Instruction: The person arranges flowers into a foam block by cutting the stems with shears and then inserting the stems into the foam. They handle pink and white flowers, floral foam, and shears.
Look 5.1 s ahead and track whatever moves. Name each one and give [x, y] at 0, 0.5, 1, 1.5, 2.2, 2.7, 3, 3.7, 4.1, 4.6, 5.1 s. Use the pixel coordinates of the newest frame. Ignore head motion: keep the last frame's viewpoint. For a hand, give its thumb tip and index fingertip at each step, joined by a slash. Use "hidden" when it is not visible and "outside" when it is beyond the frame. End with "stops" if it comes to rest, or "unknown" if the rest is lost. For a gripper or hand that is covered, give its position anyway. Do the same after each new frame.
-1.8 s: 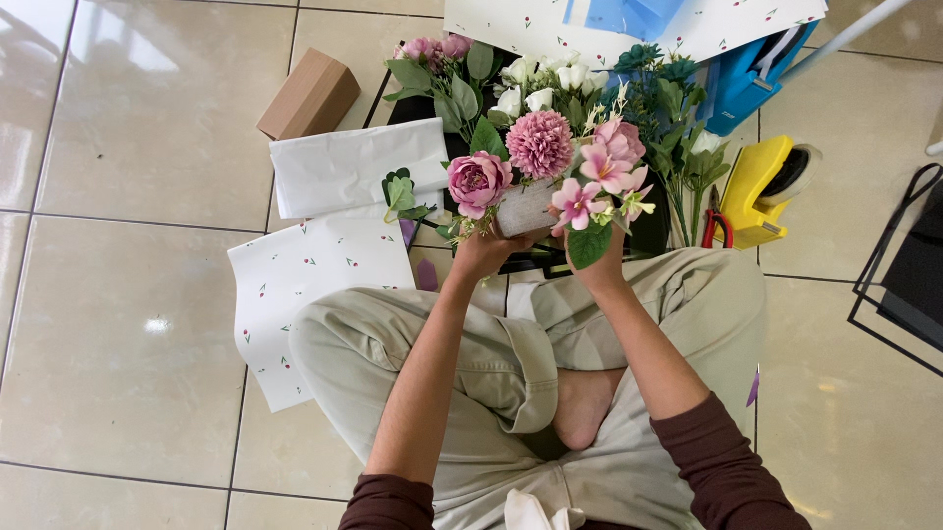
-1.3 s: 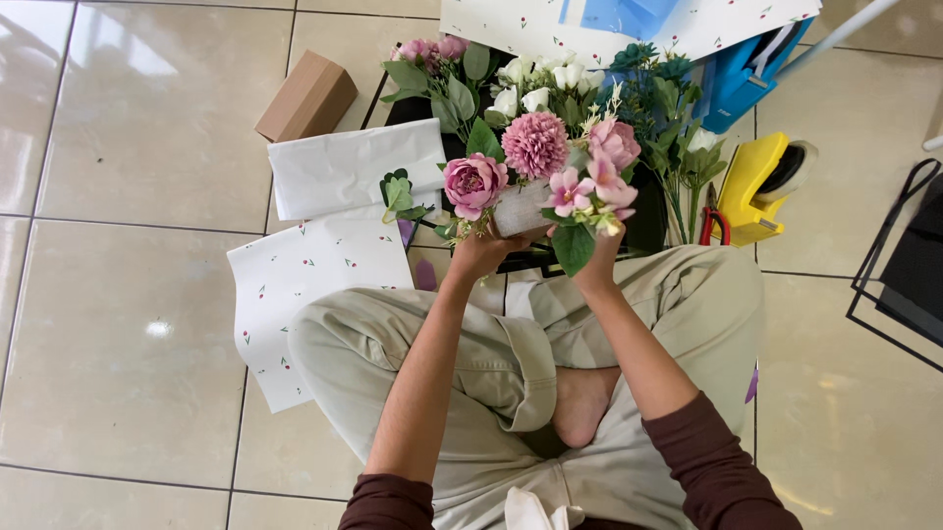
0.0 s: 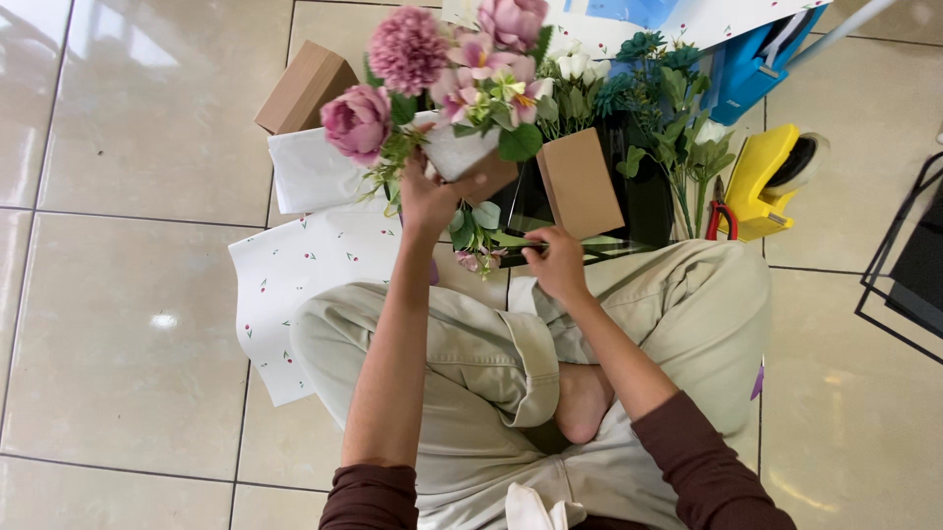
pink flower arrangement in brown box with foam: [449, 125] [336, 116] [361, 120] [509, 155] [524, 177] stops
pink lily sprig: [479, 247] [448, 263] [457, 242] [609, 255] [544, 223] [528, 200] [530, 208] [550, 220] [530, 209] [528, 220] [529, 218]
left hand: [484, 179]/[434, 140] [404, 156]/[326, 134] [420, 163]/[347, 144] [526, 211]/[491, 189] [544, 227]/[503, 198] [544, 229]/[507, 199] stops
right hand: [524, 249]/[524, 236] [477, 248]/[469, 243] [512, 229]/[501, 230] [564, 250]/[574, 225] [536, 217]/[537, 217] [526, 209]/[527, 206] [521, 213]/[522, 208] [518, 214]/[521, 206] [516, 219]/[518, 208] [515, 221]/[519, 208] [522, 219]/[526, 204]

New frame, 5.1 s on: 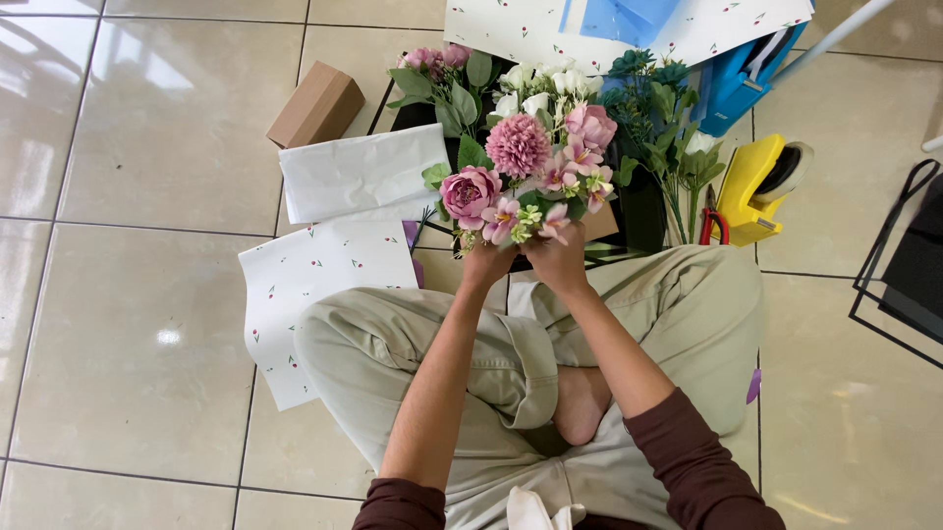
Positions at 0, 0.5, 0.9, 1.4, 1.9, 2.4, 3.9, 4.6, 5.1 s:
pink flower arrangement in brown box with foam: [519, 183] [515, 178] [498, 168] [517, 183] [459, 162] [486, 172] [289, 178] [286, 184] [334, 172]
pink lily sprig: [526, 221] [517, 214] [480, 185] [503, 204] [439, 167] [465, 179] [262, 203] [268, 194] [317, 187]
dark green leaf sprig: [435, 180] [435, 180] [435, 180] [435, 180] [435, 180] [435, 180] [435, 180] [435, 180] [424, 139]
left hand: [536, 237]/[512, 203] [530, 231]/[506, 194] [512, 227]/[489, 180] [521, 237]/[503, 191] [494, 231]/[463, 188] [496, 253]/[473, 191] [369, 218]/[308, 196] [356, 225]/[297, 212] [387, 221]/[338, 197]
right hand: [520, 222]/[523, 207] [513, 221]/[518, 203] [553, 205]/[570, 186] [547, 213]/[559, 188] [595, 247]/[598, 222] [590, 250]/[591, 231] [563, 237]/[605, 195] [452, 243]/[443, 227] [463, 164]/[468, 176]

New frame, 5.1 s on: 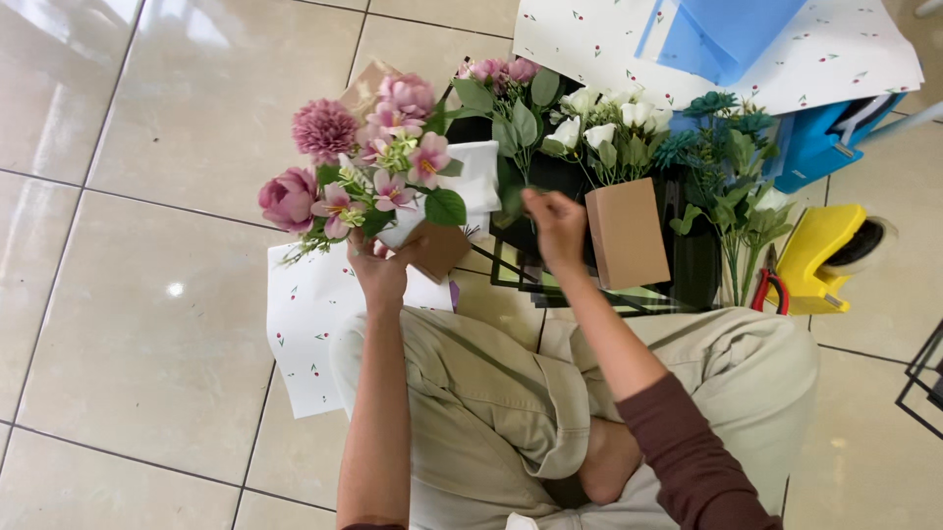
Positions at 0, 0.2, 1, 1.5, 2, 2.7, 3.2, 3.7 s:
pink flower arrangement in brown box with foam: [383, 188] [440, 195] [509, 230] [486, 218] [439, 201] [501, 196] [500, 176] [518, 183]
pink lily sprig: [362, 202] [414, 204] [489, 240] [471, 223] [420, 213] [487, 215] [486, 185] [494, 184]
dark green leaf sprig: [511, 203] [597, 221] [651, 276] [693, 289] [750, 285] [724, 347] stops
white rose arrangement in brown box with foam: [619, 191] [619, 191] [619, 191] [619, 191] [619, 191] [619, 192] [666, 176] [654, 189]
left hand: [430, 246]/[382, 214] [475, 272]/[439, 222] [524, 310]/[503, 247] [511, 293]/[480, 231] [485, 272]/[440, 230] [525, 261]/[488, 208] [527, 254]/[483, 199] [545, 253]/[504, 201]
right hand: [519, 196]/[521, 208] [569, 227]/[590, 227] [596, 255]/[648, 251] [619, 258]/[694, 247] [708, 284]/[717, 263] [613, 252]/[650, 220] [621, 273]/[643, 218] [626, 286]/[661, 222]

